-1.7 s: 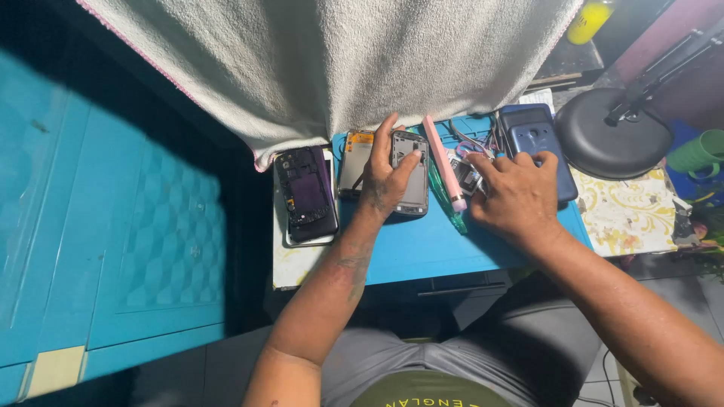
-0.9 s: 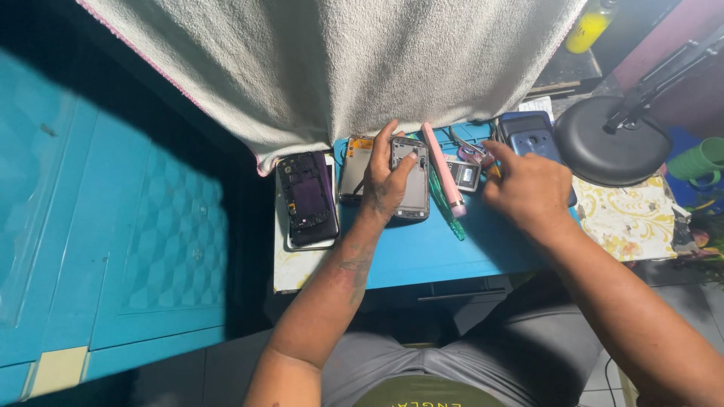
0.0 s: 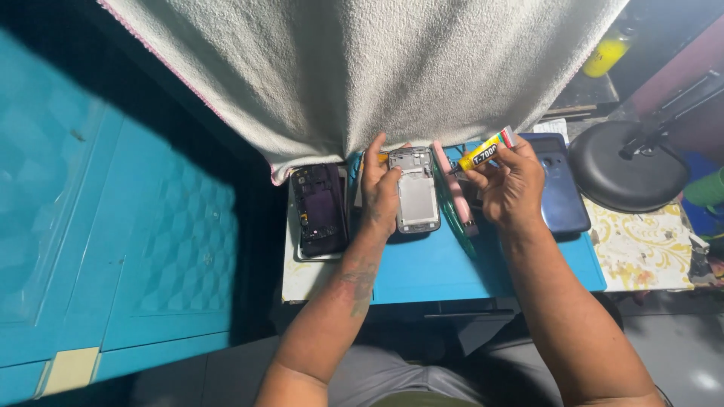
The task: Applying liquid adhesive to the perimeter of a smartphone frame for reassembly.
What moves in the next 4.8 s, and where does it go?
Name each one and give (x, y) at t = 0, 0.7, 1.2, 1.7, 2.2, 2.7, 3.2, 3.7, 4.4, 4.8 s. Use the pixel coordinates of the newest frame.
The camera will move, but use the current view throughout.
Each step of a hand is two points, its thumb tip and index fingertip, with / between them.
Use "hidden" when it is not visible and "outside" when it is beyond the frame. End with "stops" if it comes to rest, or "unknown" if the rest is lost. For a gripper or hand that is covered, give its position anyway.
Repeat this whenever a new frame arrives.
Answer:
gray smartphone frame: (414, 190) (420, 194) (420, 195) (424, 199) (419, 196) (421, 190) (423, 188) (427, 194) stops
yellow adhesive tube: (485, 151) (464, 152) (469, 151) (466, 151) (454, 166) (457, 175) (468, 167) (479, 161) stops
left hand: (399, 173)/(385, 134) (415, 180)/(408, 150) (407, 173)/(406, 149) (387, 162)/(413, 139) (370, 160)/(390, 138) (379, 157)/(405, 140) (400, 156)/(441, 157) (414, 165)/(447, 164) (420, 170)/(449, 159) (410, 158)/(443, 144)
right hand: (499, 145)/(503, 138) (462, 151)/(476, 130) (466, 151)/(484, 129) (462, 148)/(466, 138) (457, 163)/(460, 149) (465, 172)/(465, 157) (472, 163)/(474, 148) (479, 163)/(480, 152) stops

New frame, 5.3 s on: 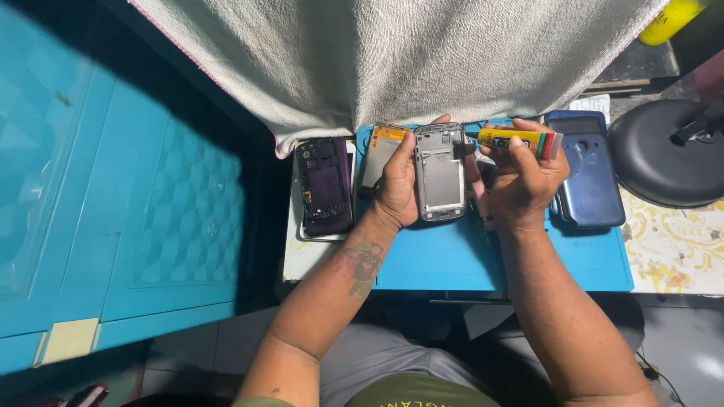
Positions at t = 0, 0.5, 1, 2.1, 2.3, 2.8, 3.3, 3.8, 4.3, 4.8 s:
yellow adhesive tube: (515, 140) (505, 141) (525, 134) (488, 142) (485, 141) (482, 141) (481, 142) (478, 143) (474, 143) (468, 144)
left hand: (412, 131)/(451, 114) (412, 133)/(451, 114) (397, 132)/(439, 114) (407, 131)/(451, 116) stops
right hand: (514, 141)/(516, 125) (502, 141)/(502, 125) (525, 132)/(528, 120) (484, 144)/(483, 133) (483, 146)/(482, 133) (482, 142)/(480, 131) (479, 143)/(479, 133) (477, 143)/(475, 134) (474, 146)/(471, 137) (471, 147)/(469, 139)

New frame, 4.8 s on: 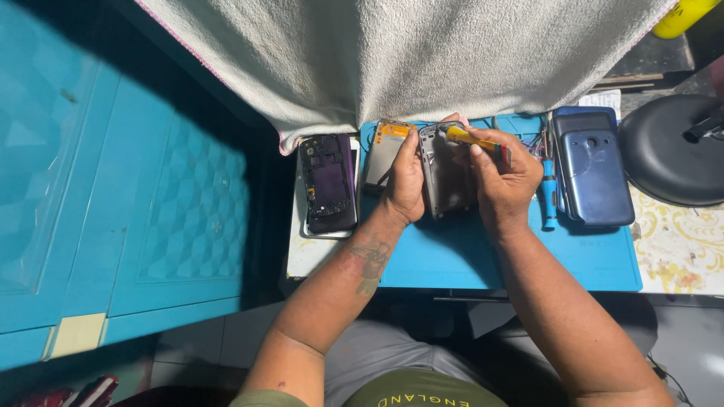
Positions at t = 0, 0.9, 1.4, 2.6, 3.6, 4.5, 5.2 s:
yellow adhesive tube: (474, 140) (471, 143) (468, 144) (505, 133) (481, 143) (474, 142) (472, 145)
right hand: (477, 143)/(474, 135) (475, 145)/(471, 138) (469, 147)/(465, 141) (523, 134)/(513, 122) (486, 141)/(478, 136) (480, 143)/(472, 138) (476, 144)/(467, 141)

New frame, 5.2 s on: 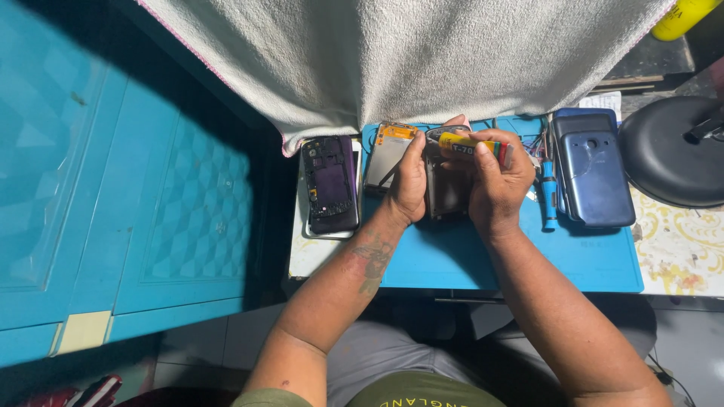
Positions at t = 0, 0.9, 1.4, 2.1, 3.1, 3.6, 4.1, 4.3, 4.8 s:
yellow adhesive tube: (471, 146) (470, 150) (471, 155) (471, 158) (469, 157) (484, 138) (465, 153) (460, 166) (476, 160)
right hand: (475, 145)/(465, 142) (476, 148)/(468, 144) (474, 153)/(466, 148) (472, 153)/(468, 149) (458, 160)/(470, 131) (485, 141)/(479, 118) (474, 149)/(448, 145) (463, 170)/(450, 163) (463, 164)/(458, 150)

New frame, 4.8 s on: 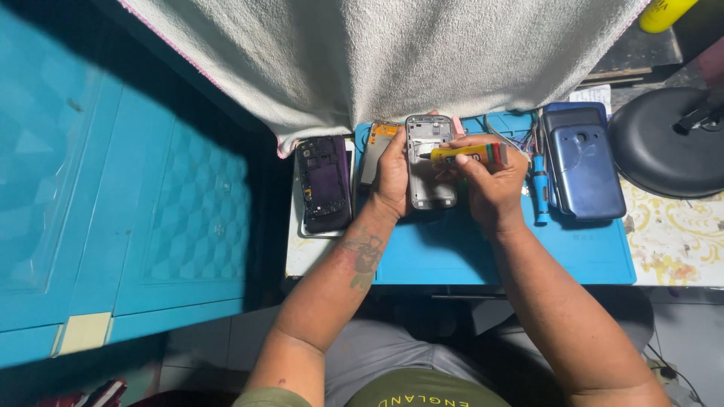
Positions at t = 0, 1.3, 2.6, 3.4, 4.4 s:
yellow adhesive tube: (465, 155) (463, 149) (459, 153) (459, 154) (450, 161)
left hand: (404, 124)/(442, 117) (418, 137)/(448, 135) (416, 137)/(445, 138) (415, 136)/(443, 134) (408, 127)/(450, 121)

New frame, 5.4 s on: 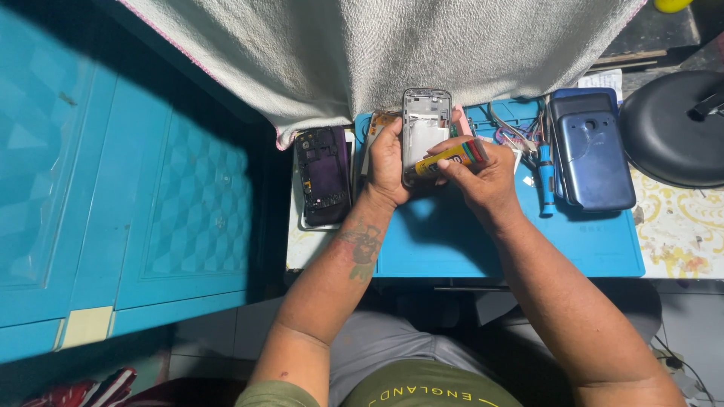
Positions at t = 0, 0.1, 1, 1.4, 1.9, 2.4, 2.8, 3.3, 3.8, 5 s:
gray smartphone frame: (428, 138) (427, 138) (418, 133) (416, 134) (412, 132) (411, 127) (411, 128) (413, 126) (422, 123) (446, 142)
yellow adhesive tube: (447, 159) (447, 160) (447, 161) (452, 159) (456, 159) (447, 152) (493, 132) (493, 115) (496, 119) (519, 105)
left hand: (404, 110)/(447, 106) (403, 110)/(448, 105) (397, 110)/(438, 106) (392, 118)/(436, 104) (386, 116)/(430, 100) (386, 113)/(426, 97) (374, 108)/(432, 91) (398, 114)/(424, 91) (409, 109)/(419, 86) (361, 109)/(420, 125)
right hand: (438, 163)/(435, 153) (439, 163)/(436, 153) (438, 165)/(436, 156) (436, 163)/(438, 155) (441, 160)/(443, 153) (441, 153)/(434, 137) (496, 130)/(486, 103) (491, 122)/(488, 95) (460, 131)/(477, 102) (487, 124)/(518, 89)

